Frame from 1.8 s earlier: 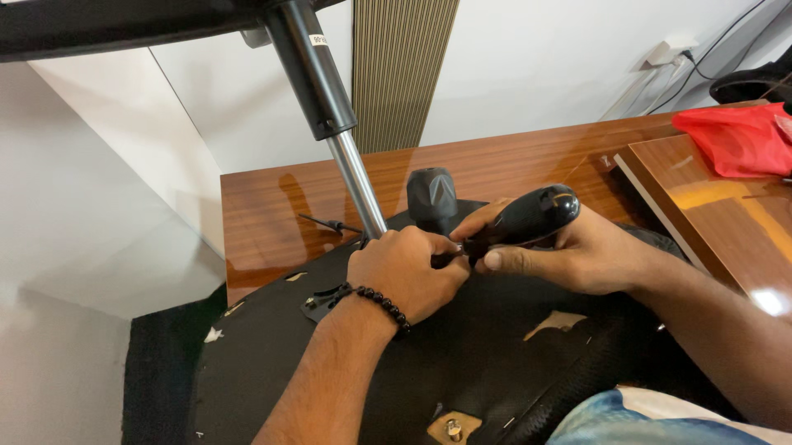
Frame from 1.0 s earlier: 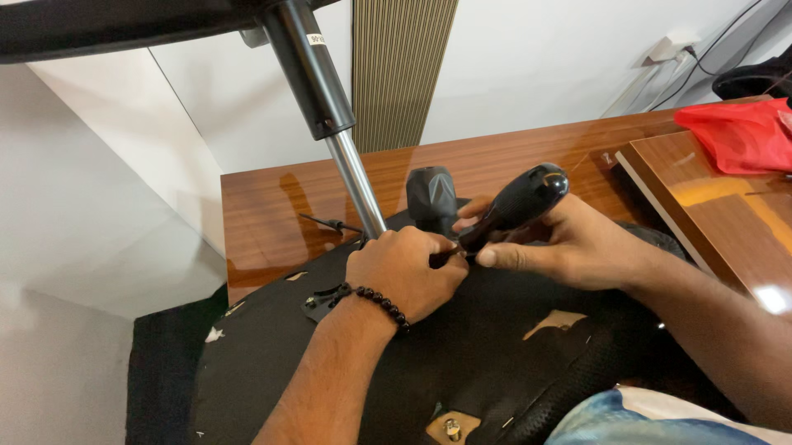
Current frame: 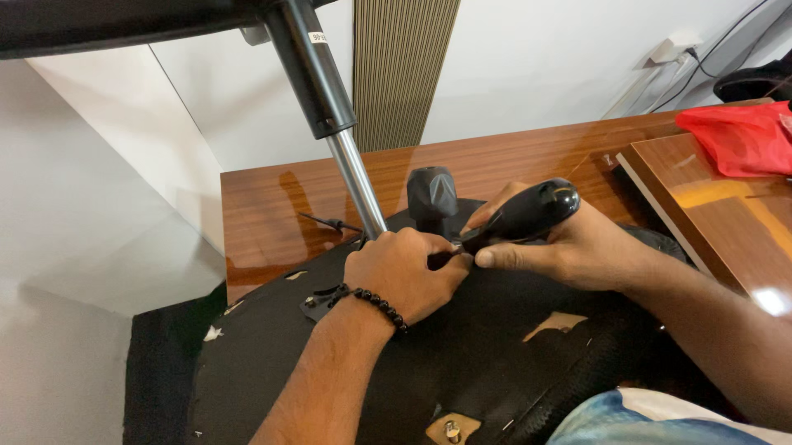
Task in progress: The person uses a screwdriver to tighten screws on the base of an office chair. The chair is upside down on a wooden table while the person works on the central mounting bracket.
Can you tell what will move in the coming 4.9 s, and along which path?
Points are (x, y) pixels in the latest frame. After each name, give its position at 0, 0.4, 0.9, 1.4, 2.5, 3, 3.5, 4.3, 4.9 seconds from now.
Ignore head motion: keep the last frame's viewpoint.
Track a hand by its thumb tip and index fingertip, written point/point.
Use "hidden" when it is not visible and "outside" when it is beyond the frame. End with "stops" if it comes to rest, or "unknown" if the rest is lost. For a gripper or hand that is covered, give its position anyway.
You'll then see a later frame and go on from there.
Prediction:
black-handled screwdriver: (521, 215) (518, 208) (523, 206) (525, 200) (518, 201) (519, 204) (522, 202) (526, 206) (516, 199)
right hand: (483, 264)/(471, 233) (487, 253)/(472, 229) (482, 257)/(472, 230) (490, 249)/(470, 221) (492, 250)/(468, 222) (487, 253)/(469, 226) (487, 253)/(473, 225) (488, 257)/(474, 225) (495, 251)/(471, 217)

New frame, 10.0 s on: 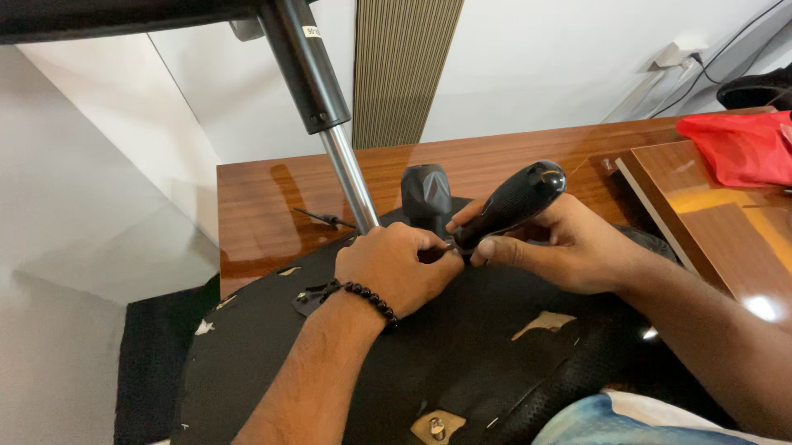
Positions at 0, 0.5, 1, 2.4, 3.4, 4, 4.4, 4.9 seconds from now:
right hand: (488, 254)/(463, 226) (479, 250)/(477, 225) (483, 256)/(457, 229) (471, 262)/(462, 231) (479, 251)/(458, 220) (478, 253)/(457, 230) (476, 257)/(453, 235) (470, 249)/(455, 227)

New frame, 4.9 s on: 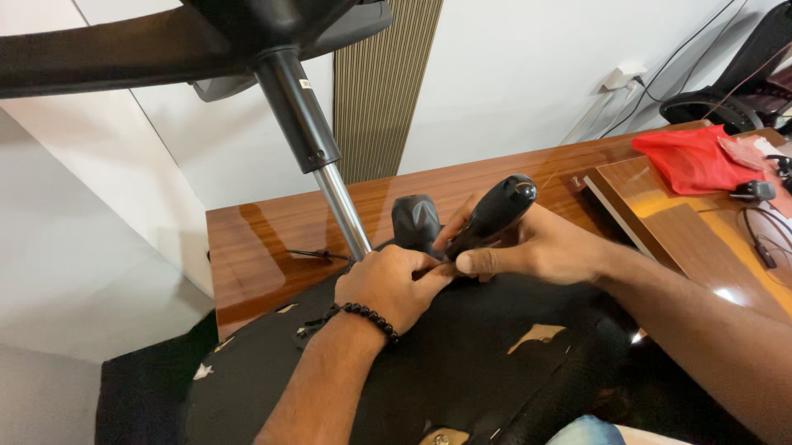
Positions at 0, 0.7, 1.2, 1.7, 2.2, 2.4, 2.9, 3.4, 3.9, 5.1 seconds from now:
black-handled screwdriver: (491, 215) (485, 212) (481, 219) (483, 211) (483, 216) (486, 218) (495, 216) (484, 210) (489, 196) (497, 206)
right hand: (465, 265)/(447, 245) (474, 263)/(449, 238) (467, 268)/(441, 244) (467, 267)/(445, 240) (469, 268)/(451, 245) (461, 269)/(463, 261) (468, 269)/(444, 236) (468, 260)/(447, 236) (458, 251)/(455, 237) (471, 254)/(451, 221)

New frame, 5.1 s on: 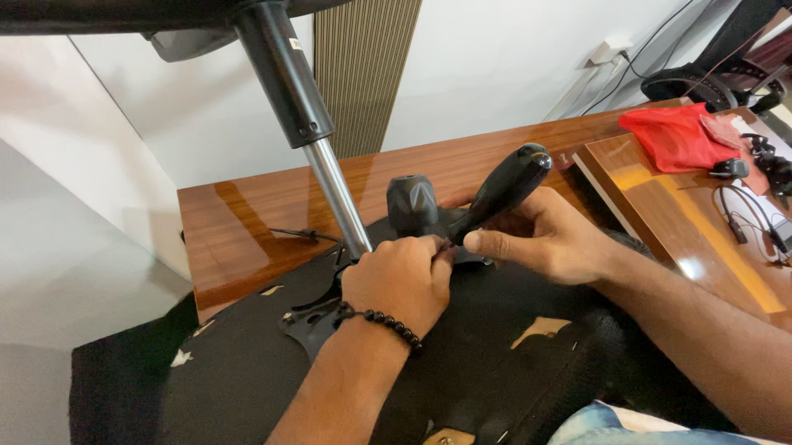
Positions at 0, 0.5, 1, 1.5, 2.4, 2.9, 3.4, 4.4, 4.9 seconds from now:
right hand: (474, 243)/(452, 207) (469, 241)/(462, 226) (462, 246)/(452, 222) (471, 243)/(457, 221) (465, 246)/(456, 227) (467, 243)/(461, 225) (472, 253)/(452, 221) (466, 247)/(457, 222) (463, 254)/(464, 230)

